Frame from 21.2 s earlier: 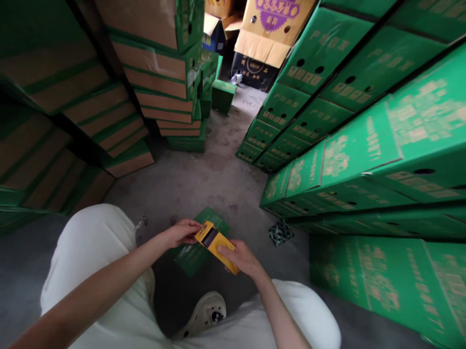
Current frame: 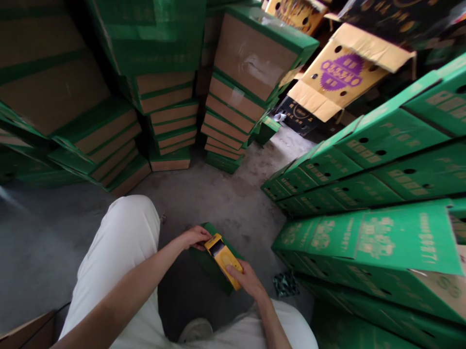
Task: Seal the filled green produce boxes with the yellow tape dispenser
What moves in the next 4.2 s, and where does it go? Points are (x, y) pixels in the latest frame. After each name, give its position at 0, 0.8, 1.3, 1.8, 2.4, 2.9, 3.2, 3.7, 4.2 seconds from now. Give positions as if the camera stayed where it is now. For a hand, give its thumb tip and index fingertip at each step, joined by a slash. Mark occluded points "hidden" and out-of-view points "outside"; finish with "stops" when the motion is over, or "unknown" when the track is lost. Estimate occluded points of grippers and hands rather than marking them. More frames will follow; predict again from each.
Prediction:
yellow tape dispenser: (224, 260) (220, 258) (219, 261) (246, 288) (260, 305) (275, 293) (272, 292) (246, 285) (263, 308)
small green produce box: (216, 258) (216, 258) (219, 259) (228, 263) (227, 267) (229, 268) (223, 259) (215, 264) (215, 264)
left hand: (215, 238)/(214, 240) (193, 223)/(194, 224) (207, 226)/(205, 223) (218, 256)/(223, 239) (214, 287)/(230, 261) (229, 282)/(231, 251) (220, 262)/(215, 235) (224, 249)/(220, 254) unknown
right hand: (227, 266)/(224, 266) (222, 260)/(224, 267) (222, 264)/(222, 272) (247, 292)/(247, 300) (258, 308)/(262, 316) (270, 289)/(274, 293) (272, 292)/(266, 301) (259, 300)/(252, 300) (263, 317)/(261, 321)

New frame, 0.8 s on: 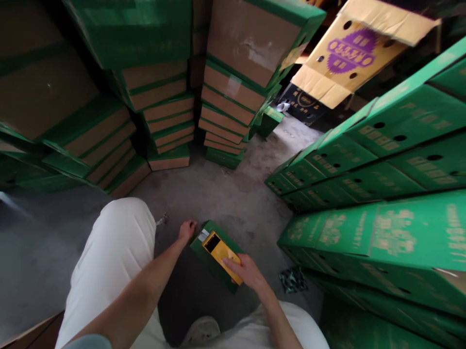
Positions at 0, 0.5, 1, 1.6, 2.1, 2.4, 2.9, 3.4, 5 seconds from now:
yellow tape dispenser: (223, 257) (221, 260) (252, 286) (266, 302) (282, 290) (278, 290) (251, 284) (270, 307) (220, 255)
small green produce box: (216, 256) (221, 258) (230, 262) (230, 265) (233, 266) (227, 257) (219, 262) (219, 262) (202, 242)
left hand: (195, 221)/(196, 221) (209, 223)/(207, 220) (221, 254)/(226, 236) (218, 285)/(234, 258) (233, 279)/(234, 248) (224, 260)/(217, 232) (227, 247)/(223, 252) unknown
right hand: (224, 258)/(227, 265) (225, 263)/(225, 271) (252, 291)/(252, 298) (265, 305)/(269, 313) (277, 287)/(281, 290) (278, 291)/(272, 300) (265, 301)/(257, 300) (270, 317)/(268, 320) (217, 259)/(214, 259)

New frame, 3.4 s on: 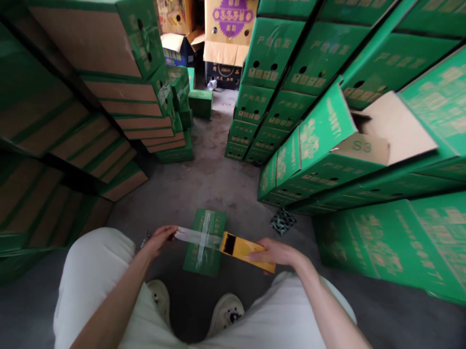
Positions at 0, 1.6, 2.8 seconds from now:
yellow tape dispenser: (248, 252) (196, 236) (224, 252)
small green produce box: (205, 242) (187, 236) hidden
right hand: (247, 259)/(252, 263) (192, 241)/(195, 243) (217, 256)/(226, 262)

